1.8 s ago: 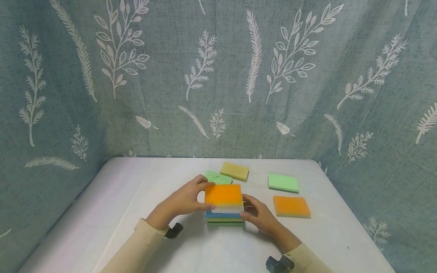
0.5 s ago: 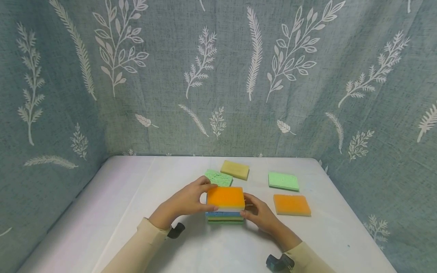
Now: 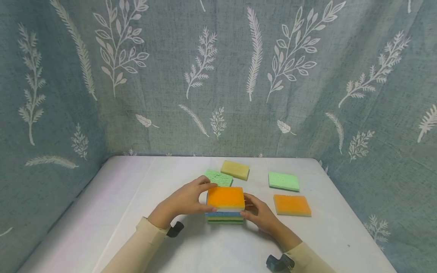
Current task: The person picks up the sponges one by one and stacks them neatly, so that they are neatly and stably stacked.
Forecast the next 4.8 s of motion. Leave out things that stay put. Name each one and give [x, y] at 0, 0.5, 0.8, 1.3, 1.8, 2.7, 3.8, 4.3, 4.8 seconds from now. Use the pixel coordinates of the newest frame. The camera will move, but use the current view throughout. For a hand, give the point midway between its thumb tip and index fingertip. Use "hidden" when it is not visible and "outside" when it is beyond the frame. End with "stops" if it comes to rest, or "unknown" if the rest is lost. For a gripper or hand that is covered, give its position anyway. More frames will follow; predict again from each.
left hand: [212, 197] [204, 194] [197, 189] [200, 181] [203, 177] [204, 178] [203, 180] [202, 184] [200, 180]

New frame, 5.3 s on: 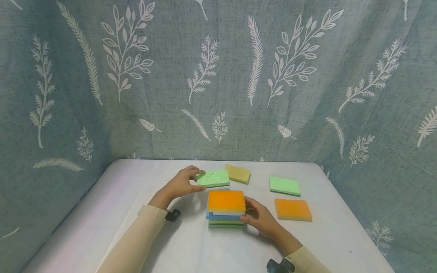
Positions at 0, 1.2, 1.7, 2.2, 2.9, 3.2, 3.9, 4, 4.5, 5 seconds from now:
light green textured sponge: [213, 178] [222, 188] [224, 192] [227, 193] [227, 194] [227, 194] [226, 195] [227, 196] [227, 195] [223, 196]
left hand: [201, 180] [209, 190] [211, 193] stops
right hand: [234, 205] [234, 205] [234, 205] [234, 206] [237, 200] [239, 196] [237, 197] [237, 197] [237, 197] [242, 197]

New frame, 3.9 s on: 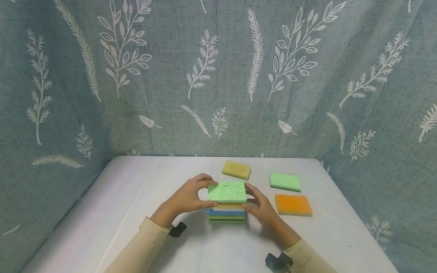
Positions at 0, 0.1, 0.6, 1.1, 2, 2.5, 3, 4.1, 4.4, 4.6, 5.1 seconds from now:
light green textured sponge: [227, 192] [227, 192] [228, 191] [216, 193] stops
orange sponge: [294, 205] [294, 205] [294, 205] [294, 205] [294, 205] [290, 204] [285, 195] [255, 181] [243, 182] [237, 184] [228, 186]
right hand: [237, 193] [238, 193] [238, 193] [242, 193] [280, 200] [282, 203] [275, 195] [245, 183] [234, 185] [228, 187] [220, 188]

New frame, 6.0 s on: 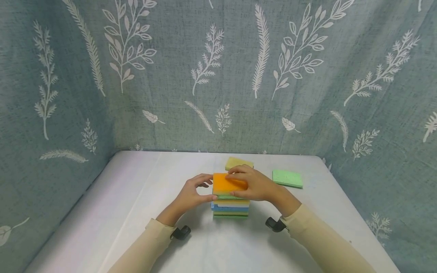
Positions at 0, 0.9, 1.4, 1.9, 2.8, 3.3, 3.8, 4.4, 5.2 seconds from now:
right hand: [223, 186] [222, 187] [236, 179] [259, 169] [279, 178] [280, 178] [280, 178] [280, 178] [276, 176]

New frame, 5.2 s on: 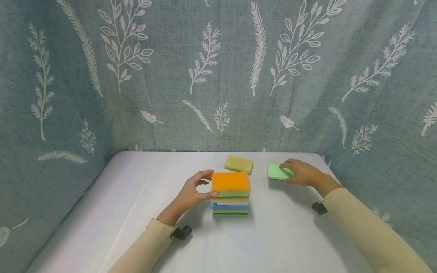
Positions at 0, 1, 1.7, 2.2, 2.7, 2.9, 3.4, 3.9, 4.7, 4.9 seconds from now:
light green sponge with dark underside: [281, 172] [268, 164] [253, 165] [241, 172] [233, 176] stops
right hand: [275, 174] [262, 165] [247, 169] [236, 174] [228, 178] [226, 179] [225, 180] [230, 179] [236, 177] [235, 177]

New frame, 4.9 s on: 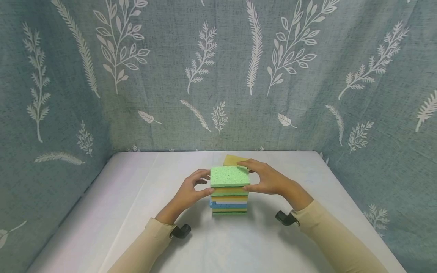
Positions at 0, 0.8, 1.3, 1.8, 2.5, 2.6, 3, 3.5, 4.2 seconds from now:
right hand: [233, 176] [233, 176] [234, 173] [244, 162] [239, 165] stops

